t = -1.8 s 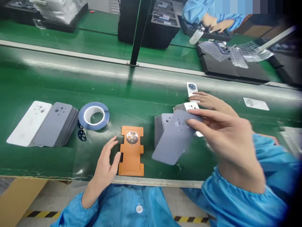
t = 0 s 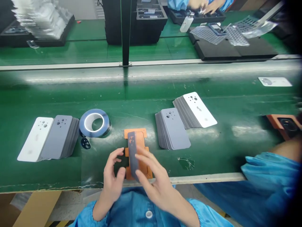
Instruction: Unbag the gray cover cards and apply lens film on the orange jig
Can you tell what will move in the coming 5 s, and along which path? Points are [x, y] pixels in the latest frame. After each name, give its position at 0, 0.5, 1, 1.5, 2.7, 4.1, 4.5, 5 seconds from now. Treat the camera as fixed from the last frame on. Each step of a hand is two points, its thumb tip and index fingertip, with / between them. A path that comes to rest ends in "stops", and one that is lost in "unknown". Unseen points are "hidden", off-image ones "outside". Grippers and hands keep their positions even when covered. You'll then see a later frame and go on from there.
gray and white phone cover card: [134, 155] [128, 142] [138, 87] [166, 86] stops
round black lens film: hidden [123, 128] [136, 80] [163, 80] stops
round black lens film: hidden hidden hidden hidden [105, 160] [136, 137] stops
left hand: [122, 164]/[123, 152] [116, 150]/[109, 138] [86, 152]/[68, 148] [94, 150]/[98, 148] [89, 160]/[84, 148] [130, 139]/[128, 129] stops
right hand: [139, 170]/[135, 154] [135, 151]/[132, 138] [141, 85]/[143, 83] [126, 129]/[120, 126] [115, 158]/[117, 158] [141, 140]/[140, 134] [144, 138]/[144, 135] [143, 138]/[143, 134]

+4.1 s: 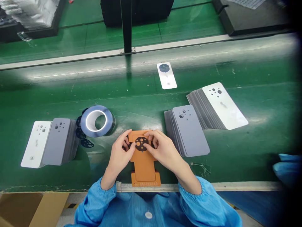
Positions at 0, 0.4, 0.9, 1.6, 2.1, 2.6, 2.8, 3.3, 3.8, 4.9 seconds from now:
gray and white phone cover card: [191, 131] [191, 131] [191, 131] [190, 132] [203, 134] [144, 156] [142, 158] [141, 153] [143, 151] [143, 80]
round black lens film: [142, 144] [142, 143] [140, 143] [137, 145] [137, 145] hidden hidden hidden hidden [142, 68]
left hand: [134, 143]/[132, 131] [133, 143]/[132, 131] [132, 144]/[130, 131] [140, 164]/[125, 142] [150, 181]/[128, 149] [138, 168]/[126, 150] [138, 170]/[129, 153] [143, 177]/[143, 161] [143, 174]/[144, 158] [83, 155]/[61, 148]
right hand: [147, 144]/[145, 137] [151, 142]/[150, 139] [149, 142]/[150, 138] [177, 124]/[177, 103] [202, 111]/[200, 99] [141, 145]/[136, 140] [141, 145]/[132, 140] [141, 152]/[134, 140] [146, 154]/[142, 141] [149, 82]/[150, 73]

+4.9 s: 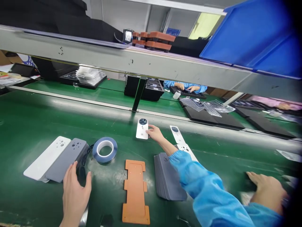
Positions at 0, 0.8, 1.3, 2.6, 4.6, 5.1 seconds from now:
gray and white phone cover card: [143, 129] [166, 140] stops
round black lens film: [143, 122] [155, 134] stops
round black lens film: hidden hidden [90, 178] [138, 172] [137, 179] [135, 178]
left hand: [89, 171]/[77, 159] [90, 168]/[85, 162] [91, 183]/[91, 182] [134, 200]/[134, 181] [130, 179]/[127, 180] outside
right hand: [146, 131]/[147, 126] [126, 189]/[125, 172] [131, 185]/[130, 172] [143, 172]/[139, 166] [140, 179]/[142, 173] unknown

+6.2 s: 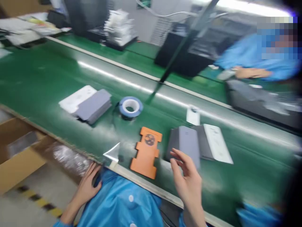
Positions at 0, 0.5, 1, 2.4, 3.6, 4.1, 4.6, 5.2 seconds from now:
gray and white phone cover card: [190, 145] [193, 149] [199, 147] [155, 147] [178, 103] [194, 102] stops
round black lens film: [150, 139] [150, 139] [150, 139] hidden [180, 95] [212, 105] stops
round black lens film: [111, 124] [111, 124] [111, 124] [111, 124] hidden [124, 126] [128, 129] [150, 142]
right hand: [175, 162]/[176, 153] [193, 135]/[197, 126] [203, 132]/[207, 123] [156, 150]/[157, 140] [183, 108]/[183, 103] [165, 114]/[162, 111] [141, 131]/[139, 131] [161, 142]/[157, 137]

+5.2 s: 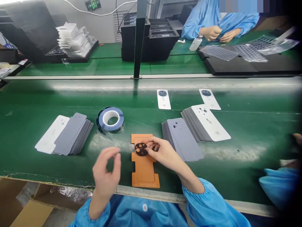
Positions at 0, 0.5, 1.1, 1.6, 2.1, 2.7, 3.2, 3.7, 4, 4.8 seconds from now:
gray and white phone cover card: [185, 139] [185, 139] [185, 139] [185, 139] [185, 139] [185, 139] [185, 141] [156, 150] [145, 161] [144, 160]
left hand: [118, 154]/[118, 150] [133, 147]/[133, 147] [135, 146]/[133, 146] [136, 145]/[133, 147] [136, 146]/[133, 147] [134, 147]/[132, 147] [95, 164]/[86, 154] unknown
right hand: [148, 150]/[144, 144] [148, 145]/[146, 140] [150, 145]/[147, 140] [152, 144]/[150, 138] [151, 145]/[150, 138] [161, 146]/[156, 138] [177, 127]/[177, 117] [159, 132]/[157, 126] [145, 145]/[140, 140] [141, 152]/[137, 143]

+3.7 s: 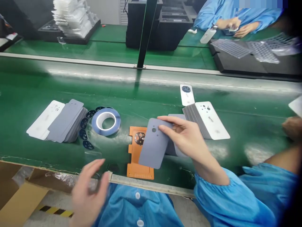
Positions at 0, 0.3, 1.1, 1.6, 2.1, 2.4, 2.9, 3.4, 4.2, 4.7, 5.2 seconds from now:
gray and white phone cover card: [155, 143] [142, 153] [141, 152] [135, 143] [137, 139] [139, 137] [140, 138] [140, 139] [135, 139] [141, 132] hidden
round black lens film: [140, 138] hidden hidden hidden [135, 127] [136, 126] [136, 126] [136, 126] [129, 128] [132, 122] hidden
blue roll of lens film with clear backing strip: [106, 122] [106, 122] [106, 122] [106, 122] [106, 122] [106, 122] [110, 124] [113, 110] stops
right hand: [161, 125]/[159, 119] [144, 137]/[140, 132] [139, 144]/[135, 135] [141, 152]/[140, 140] [143, 142]/[146, 129] [147, 136]/[146, 126] [144, 136]/[148, 118] [142, 140]/[145, 119] [139, 145]/[142, 134] [151, 127]/[148, 121] unknown

